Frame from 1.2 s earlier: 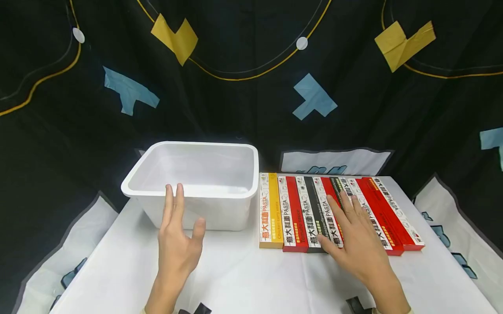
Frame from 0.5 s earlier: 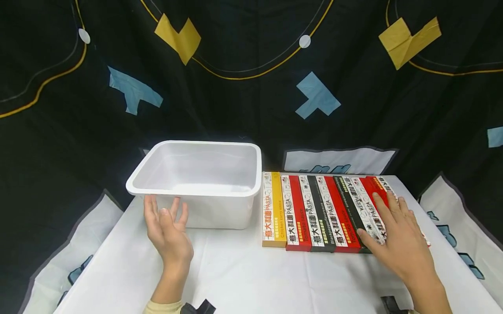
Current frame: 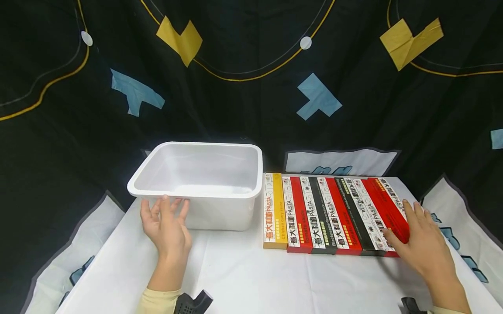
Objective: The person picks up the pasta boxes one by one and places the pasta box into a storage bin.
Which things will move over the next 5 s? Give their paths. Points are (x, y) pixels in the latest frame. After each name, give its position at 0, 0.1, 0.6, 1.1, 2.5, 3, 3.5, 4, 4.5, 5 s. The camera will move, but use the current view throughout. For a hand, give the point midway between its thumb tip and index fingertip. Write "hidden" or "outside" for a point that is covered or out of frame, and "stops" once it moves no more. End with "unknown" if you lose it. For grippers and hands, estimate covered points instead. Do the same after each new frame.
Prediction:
red and white pasta box: (395, 204) (395, 204) (395, 204) (397, 209) (415, 201) (379, 173) (325, 152) (267, 146) (233, 157) (209, 170)
right hand: (386, 217) (392, 220) (405, 236) (412, 244) (449, 215) (421, 186) (375, 161) (314, 143) (269, 148) (232, 157)

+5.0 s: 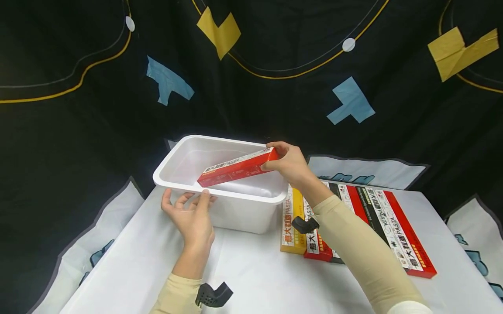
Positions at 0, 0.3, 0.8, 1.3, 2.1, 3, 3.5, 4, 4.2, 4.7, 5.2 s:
red and white pasta box: (237, 167) (235, 172) (230, 174) (238, 185) stops
right hand: (258, 156) (250, 160) (251, 167) (252, 164) (266, 162) (345, 176) (399, 203) (404, 236) (405, 241) (407, 243) (413, 253)

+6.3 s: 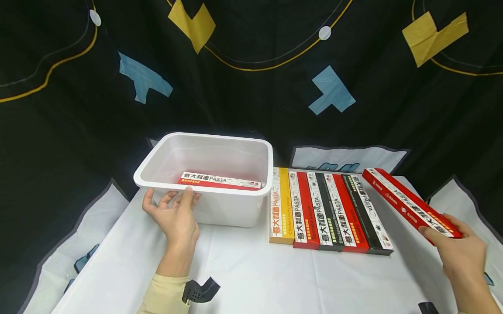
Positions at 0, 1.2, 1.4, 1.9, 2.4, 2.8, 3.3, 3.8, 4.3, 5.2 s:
red and white pasta box: (411, 204) (332, 153) (309, 151) (259, 163) (230, 171) (223, 178) (222, 180) (221, 181) hidden hidden
right hand: (427, 218) (358, 164) (336, 162) (290, 169) (258, 170) (238, 174) (226, 177) (225, 177) (239, 174) (331, 187)

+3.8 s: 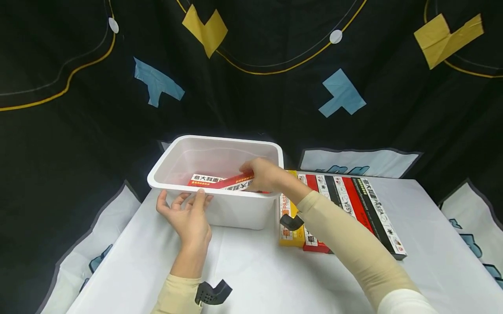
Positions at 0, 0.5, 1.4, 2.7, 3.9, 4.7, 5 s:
black and white pasta box: (378, 216) (378, 216) (378, 216) (381, 212) (408, 206) (384, 170) (365, 159)
right hand: (236, 179) (250, 176) (342, 190) (381, 240) (418, 221) (398, 188) (381, 176)

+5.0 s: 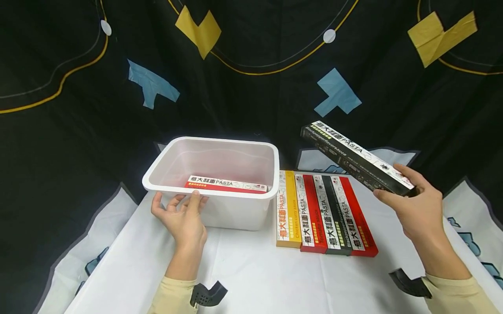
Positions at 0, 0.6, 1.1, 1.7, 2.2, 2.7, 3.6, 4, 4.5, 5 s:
black and white pasta box: (358, 159) (307, 151) (266, 160) (229, 175) (218, 174) (216, 175) (224, 181) stops
right hand: (376, 176) (330, 163) (288, 163) (246, 170) (237, 170) (240, 168) (263, 169) (300, 176) (340, 202) (355, 225)

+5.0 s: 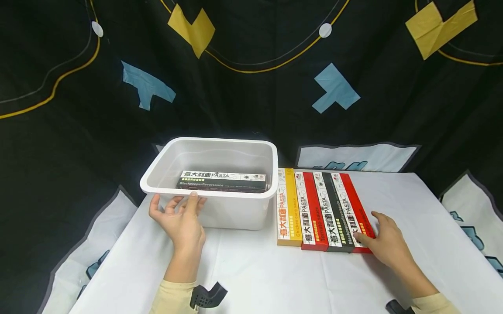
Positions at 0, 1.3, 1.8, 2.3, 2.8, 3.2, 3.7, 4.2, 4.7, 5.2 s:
red and white pasta box: (353, 211) (359, 206) (373, 206) (381, 186) (346, 164) (305, 151) (252, 157) (222, 169) (215, 169) (218, 178)
right hand: (356, 222) (367, 223) (386, 215) (399, 196) (374, 178) (337, 162) (281, 154) (244, 161) (237, 163) (243, 158)

